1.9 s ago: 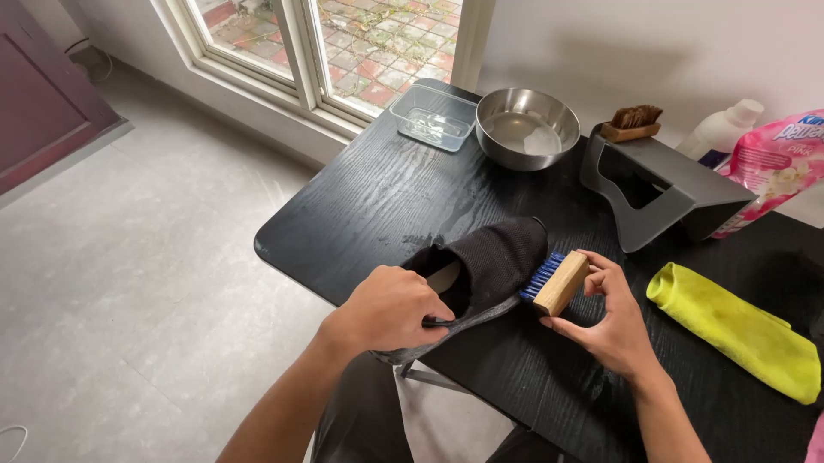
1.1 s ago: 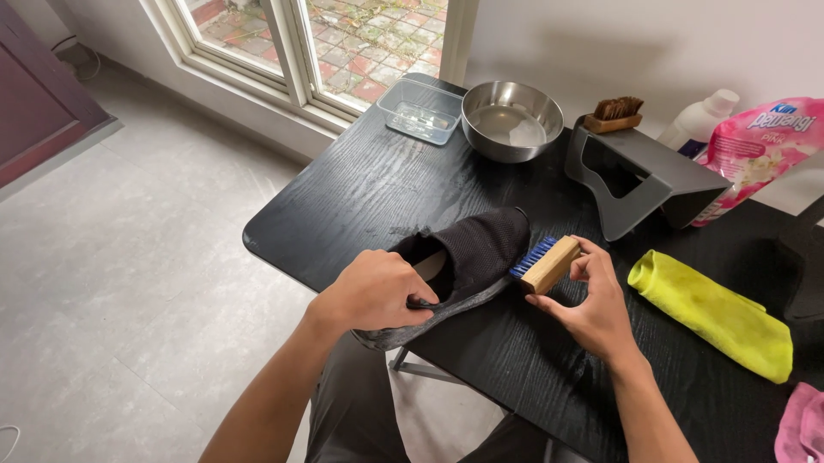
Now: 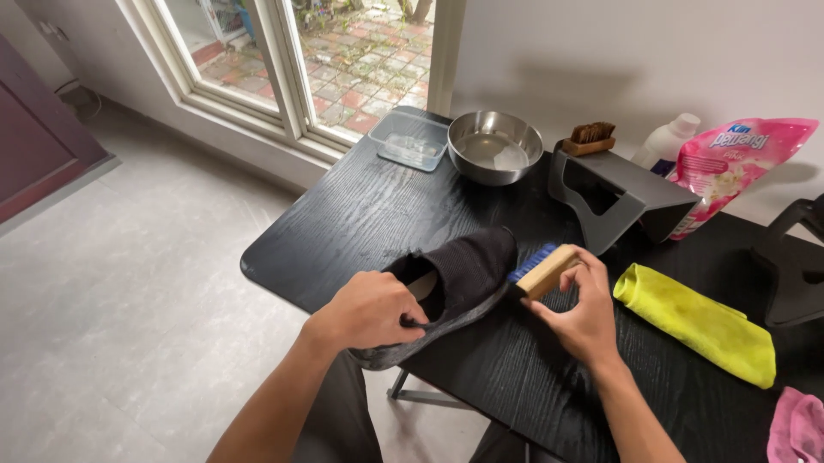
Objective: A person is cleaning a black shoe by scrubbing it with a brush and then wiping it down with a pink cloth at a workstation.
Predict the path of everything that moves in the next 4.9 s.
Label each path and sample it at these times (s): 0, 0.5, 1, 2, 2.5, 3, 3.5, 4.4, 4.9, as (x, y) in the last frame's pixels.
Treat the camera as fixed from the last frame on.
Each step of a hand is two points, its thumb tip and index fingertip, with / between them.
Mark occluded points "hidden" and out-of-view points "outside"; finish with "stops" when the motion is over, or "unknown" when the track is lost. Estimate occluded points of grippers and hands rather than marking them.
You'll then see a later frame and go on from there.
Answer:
wooden brush with blue bristles: (545, 270) (546, 271) (541, 283) (542, 282) (537, 286) (535, 285) (535, 285) (543, 278) (534, 286)
left hand: (420, 329)/(427, 325) (413, 331)/(418, 327) (405, 329)/(395, 333) (404, 327)/(390, 333) (405, 327)/(397, 333) stops
right hand: (528, 306)/(568, 295) (531, 308)/(568, 300) (541, 324)/(565, 313) (538, 322)/(567, 311) (532, 327)/(562, 316) (532, 327)/(562, 317) (531, 325)/(559, 314) (535, 316)/(566, 309) (531, 328)/(558, 318)

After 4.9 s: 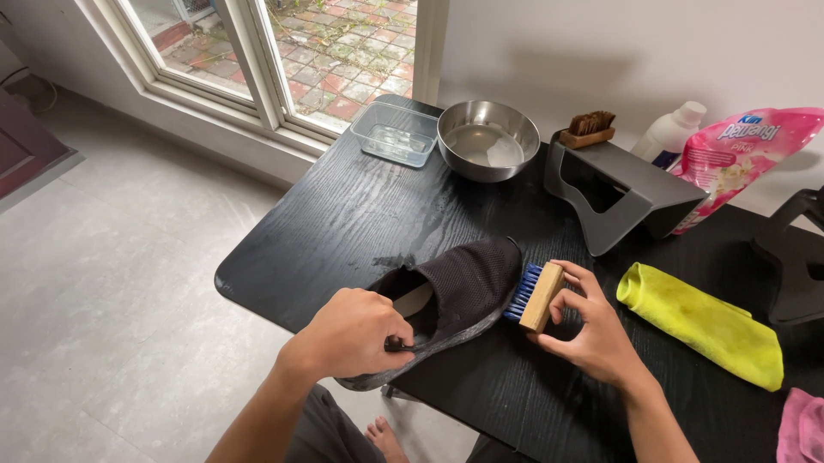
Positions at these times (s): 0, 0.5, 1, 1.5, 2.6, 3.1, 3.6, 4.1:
right hand: (534, 339)/(562, 330) (532, 339)/(558, 324) (532, 325)/(571, 307) (534, 336)/(568, 312) (527, 345)/(559, 333) (522, 347)/(554, 337) (525, 336)/(561, 330) (513, 337)/(554, 330)

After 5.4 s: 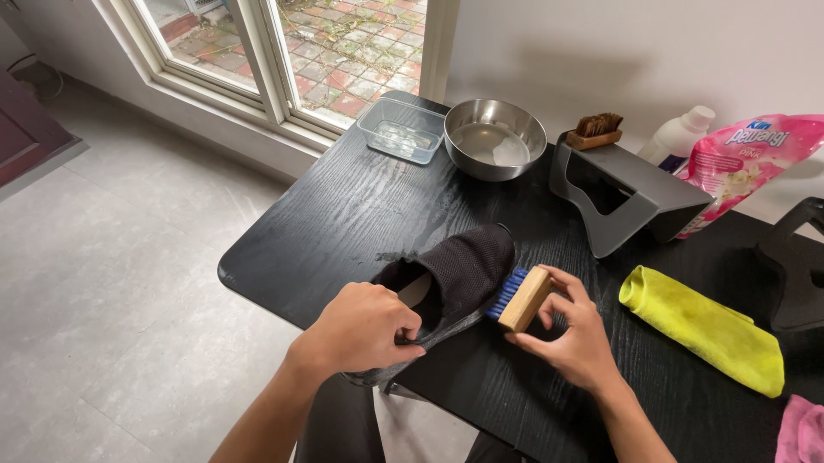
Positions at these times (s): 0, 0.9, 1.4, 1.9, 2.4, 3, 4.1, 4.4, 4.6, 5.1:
wooden brush with blue bristles: (520, 297) (524, 297) (519, 302) (531, 291) (503, 310) (510, 298) (510, 301) (521, 292) (501, 310) (533, 288)
left hand: (418, 346)/(392, 347) (419, 346)/(388, 348) (417, 347)/(386, 349) (418, 345)/(391, 338) (431, 327)/(381, 332) (439, 332)/(388, 336) (443, 332)/(396, 340) (446, 334)/(396, 341) (447, 332)/(396, 339) (437, 329)/(386, 342)
right hand: (512, 340)/(553, 333) (516, 339)/(556, 334) (512, 345)/(551, 336) (523, 332)/(559, 320) (492, 347)/(529, 337) (496, 336)/(539, 330) (498, 339)/(538, 332) (505, 327)/(548, 328) (487, 350)/(530, 344) (520, 323)/(565, 320)

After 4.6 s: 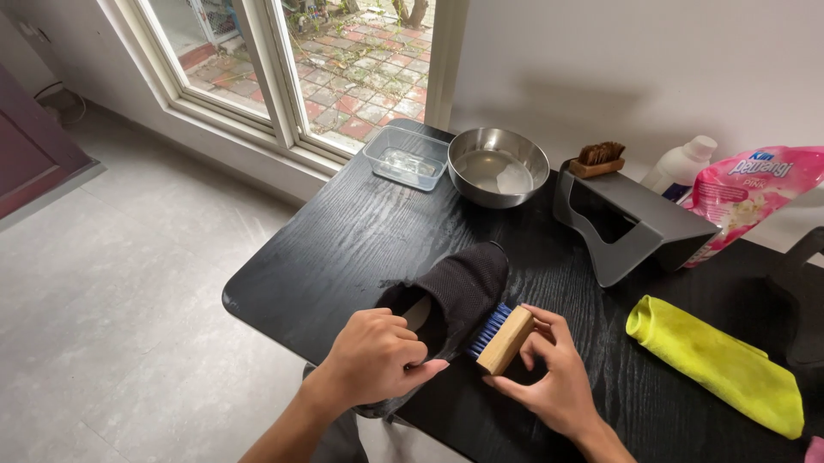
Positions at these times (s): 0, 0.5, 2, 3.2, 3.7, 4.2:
wooden brush with blue bristles: (501, 338) (534, 316) stops
left hand: (446, 362)/(393, 369) (436, 359)/(383, 372) (425, 351)/(373, 364) stops
right hand: (487, 380)/(531, 374) (520, 352)/(567, 350) (533, 357)/(561, 340) stops

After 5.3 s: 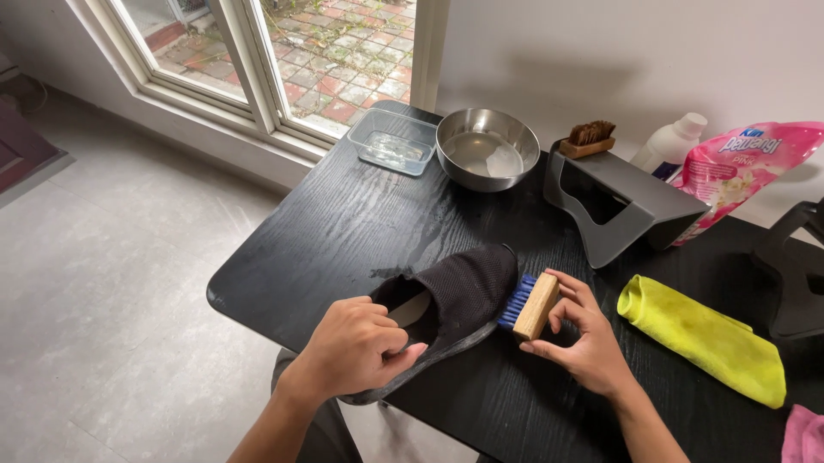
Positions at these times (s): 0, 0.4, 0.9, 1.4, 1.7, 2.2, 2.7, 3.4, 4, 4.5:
right hand: (525, 348)/(561, 338) (520, 348)/(563, 341) (518, 352)/(555, 347) (518, 350)/(552, 345) (519, 343)/(552, 341) (516, 350)/(547, 347) (516, 351)/(547, 346) stops

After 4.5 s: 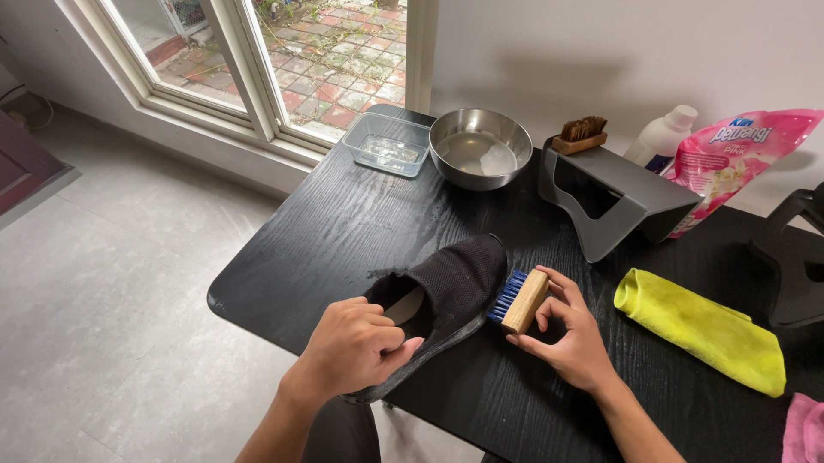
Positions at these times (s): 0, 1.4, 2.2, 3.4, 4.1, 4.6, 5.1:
wooden brush with blue bristles: (520, 300) (535, 289) (516, 305) (521, 293) (519, 299) (525, 292) (527, 291)
right hand: (513, 339)/(548, 336) (527, 326)/(562, 322) (514, 345)/(548, 326) (520, 329)/(553, 311) (520, 337)/(554, 323) (524, 327)/(560, 317) (527, 326)/(561, 317)

